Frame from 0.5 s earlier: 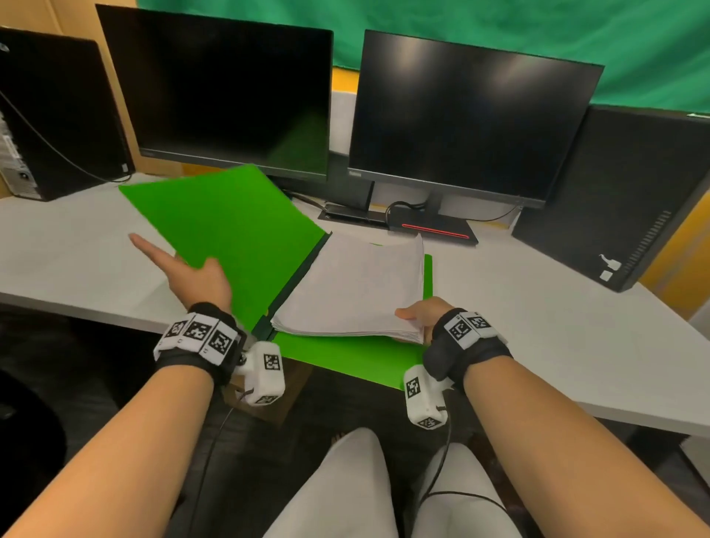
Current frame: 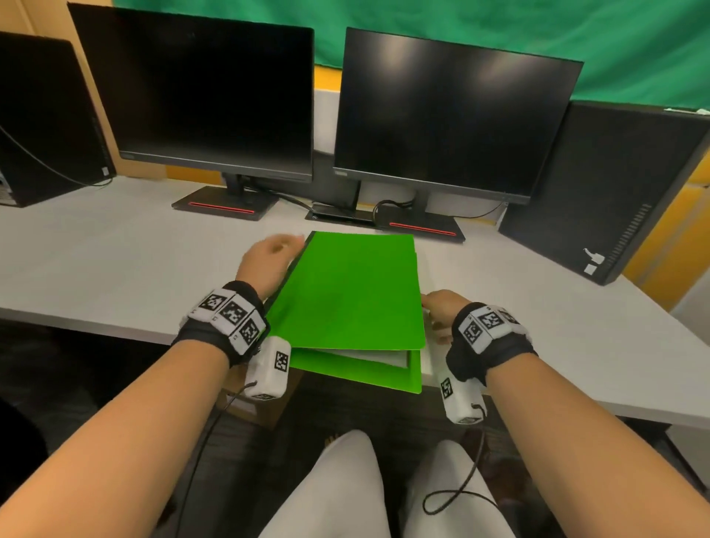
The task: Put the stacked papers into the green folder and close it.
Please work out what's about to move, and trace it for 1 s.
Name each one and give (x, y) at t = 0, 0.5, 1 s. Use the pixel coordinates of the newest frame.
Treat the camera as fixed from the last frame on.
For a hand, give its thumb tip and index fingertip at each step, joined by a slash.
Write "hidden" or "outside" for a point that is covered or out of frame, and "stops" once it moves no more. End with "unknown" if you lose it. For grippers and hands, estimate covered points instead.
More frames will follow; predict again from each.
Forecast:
green folder: (352, 297) (313, 290) (287, 278)
left hand: (302, 233)/(301, 237) (282, 310)/(283, 291) (266, 292)/(268, 269)
right hand: (420, 296)/(418, 304) (346, 295)/(355, 294) (331, 288)/(341, 290)

